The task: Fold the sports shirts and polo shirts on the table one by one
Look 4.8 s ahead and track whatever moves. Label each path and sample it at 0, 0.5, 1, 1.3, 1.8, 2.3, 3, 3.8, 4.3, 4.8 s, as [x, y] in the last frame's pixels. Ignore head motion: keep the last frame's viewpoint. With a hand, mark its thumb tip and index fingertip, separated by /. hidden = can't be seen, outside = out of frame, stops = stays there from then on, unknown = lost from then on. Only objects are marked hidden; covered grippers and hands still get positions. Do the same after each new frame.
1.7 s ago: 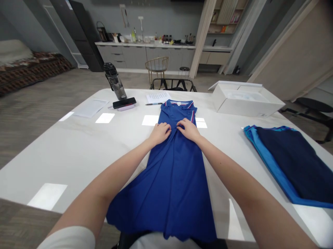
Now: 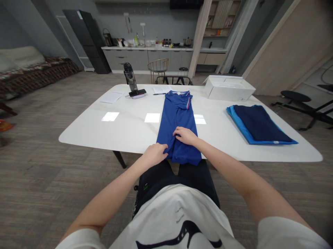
royal blue polo shirt with striped trim: [177, 122] [178, 125] [178, 125] [179, 125] [178, 125] [179, 121] [179, 113] stops
left hand: [166, 153]/[166, 149] [173, 160]/[173, 161] [178, 165]/[180, 163] [169, 159]/[172, 158] [156, 152]/[163, 154] [166, 132]/[166, 132] [169, 119]/[167, 119] [169, 104]/[168, 106] [170, 104]/[169, 107] [172, 99]/[170, 101]
right hand: [177, 136]/[174, 136] [176, 150]/[174, 150] [179, 152]/[176, 154] [180, 154]/[177, 156] [200, 150]/[195, 153] [197, 135]/[197, 135] [190, 125]/[188, 124] [192, 108]/[193, 112] [191, 109]/[194, 113] [189, 103]/[191, 104]

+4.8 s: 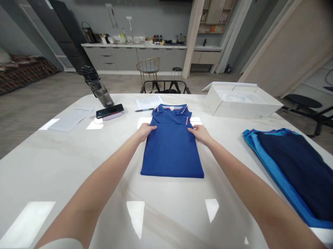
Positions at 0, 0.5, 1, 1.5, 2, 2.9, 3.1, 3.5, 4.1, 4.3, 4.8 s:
royal blue polo shirt with striped trim: [172, 142] [171, 138] [172, 129] [172, 130] [172, 131] [171, 129] [172, 129] [172, 131] [171, 132] [171, 132] [174, 134]
left hand: [161, 125]/[157, 126] [162, 115]/[159, 116] [161, 103]/[160, 101] [158, 104]/[158, 98] [172, 113]/[170, 110] [172, 125]/[173, 120] [171, 128]/[169, 122] [170, 135]/[172, 128] [175, 147]/[170, 137] [171, 150]/[170, 140] [149, 157]/[155, 150]
right hand: [188, 128]/[190, 130] [187, 117]/[189, 121] [188, 105]/[188, 106] [188, 105]/[190, 100] [174, 111]/[176, 108] [174, 125]/[174, 119] [174, 127]/[177, 121] [177, 135]/[176, 128] [174, 144]/[172, 135] [177, 146]/[177, 136] [197, 153]/[194, 144]

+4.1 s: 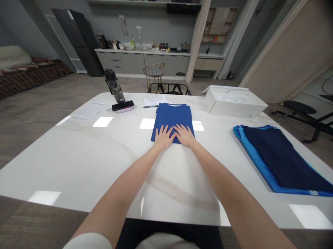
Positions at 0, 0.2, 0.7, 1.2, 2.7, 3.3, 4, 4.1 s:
royal blue polo shirt with striped trim: [173, 123] [173, 123] [175, 124] [176, 129] [180, 150] [281, 163] outside [315, 160]
left hand: [175, 134]/[172, 128] [172, 137]/[171, 130] [155, 141]/[159, 136] [153, 148]/[157, 148] [168, 122]/[168, 121] [268, 112]/[258, 107] [321, 129]/[315, 118] [286, 127]/[281, 120]
right hand: [175, 133]/[174, 126] [177, 135]/[178, 127] [193, 140]/[191, 134] [194, 149]/[191, 149] [194, 127]/[193, 123] outside outside outside

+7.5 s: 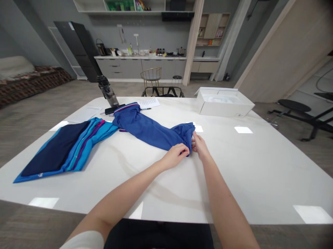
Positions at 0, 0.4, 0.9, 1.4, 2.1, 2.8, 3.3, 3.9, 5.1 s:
royal blue polo shirt with striped trim: [153, 131] [146, 135] [147, 141] [153, 145] [166, 152] [169, 155] [168, 154] [164, 151] [165, 152]
left hand: [188, 153]/[188, 157] [167, 147]/[167, 145] [151, 137]/[151, 138] [128, 139]/[127, 141] [162, 136]/[163, 134] [148, 138]/[150, 132] [156, 120]/[158, 121] [129, 140]/[126, 139] [147, 125]/[149, 119]
right hand: [192, 133]/[189, 135] [168, 168]/[169, 167] [171, 151]/[170, 148] [207, 161]/[205, 161] [170, 139]/[172, 138] [197, 144]/[193, 140] [180, 133]/[181, 132] [204, 133]/[205, 128] [172, 131]/[174, 133]

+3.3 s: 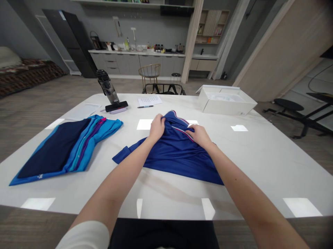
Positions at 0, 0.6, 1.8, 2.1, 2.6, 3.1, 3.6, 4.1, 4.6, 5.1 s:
left hand: [163, 118]/[164, 118] [133, 138]/[130, 137] [151, 123]/[154, 117] [156, 126]/[158, 120] [157, 113]/[159, 112] [168, 96]/[169, 96] [161, 106]/[159, 100] [182, 115]/[184, 113] [187, 114]/[184, 108] [188, 110]/[190, 109]
right hand: [187, 130]/[187, 130] [209, 131]/[210, 126] [178, 129]/[179, 131] [181, 131]/[180, 127] [188, 117]/[189, 111] [189, 104]/[187, 104] [179, 107]/[178, 102] [198, 122]/[204, 120] [227, 126]/[227, 124] [214, 121]/[214, 121]

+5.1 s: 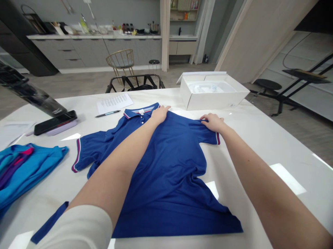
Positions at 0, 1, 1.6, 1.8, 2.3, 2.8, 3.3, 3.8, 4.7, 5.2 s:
royal blue polo shirt with striped trim: [161, 169] [153, 167] [148, 167] [146, 166] [142, 167] [142, 186] [139, 197] [141, 206] [147, 198] [147, 199]
left hand: [167, 111]/[170, 109] [117, 124]/[118, 119] [72, 135]/[77, 132] [78, 133]/[83, 126] [117, 159]/[121, 152] [127, 227]/[123, 213] [110, 234]/[125, 208] outside [101, 239]/[105, 209] [129, 218]/[133, 190]
right hand: [202, 121]/[201, 120] [158, 126]/[157, 125] [119, 119]/[121, 119] [113, 122]/[113, 116] [141, 150]/[141, 141] [162, 217]/[164, 210] outside/[166, 247] outside [185, 201]/[182, 177] [172, 195]/[169, 173]

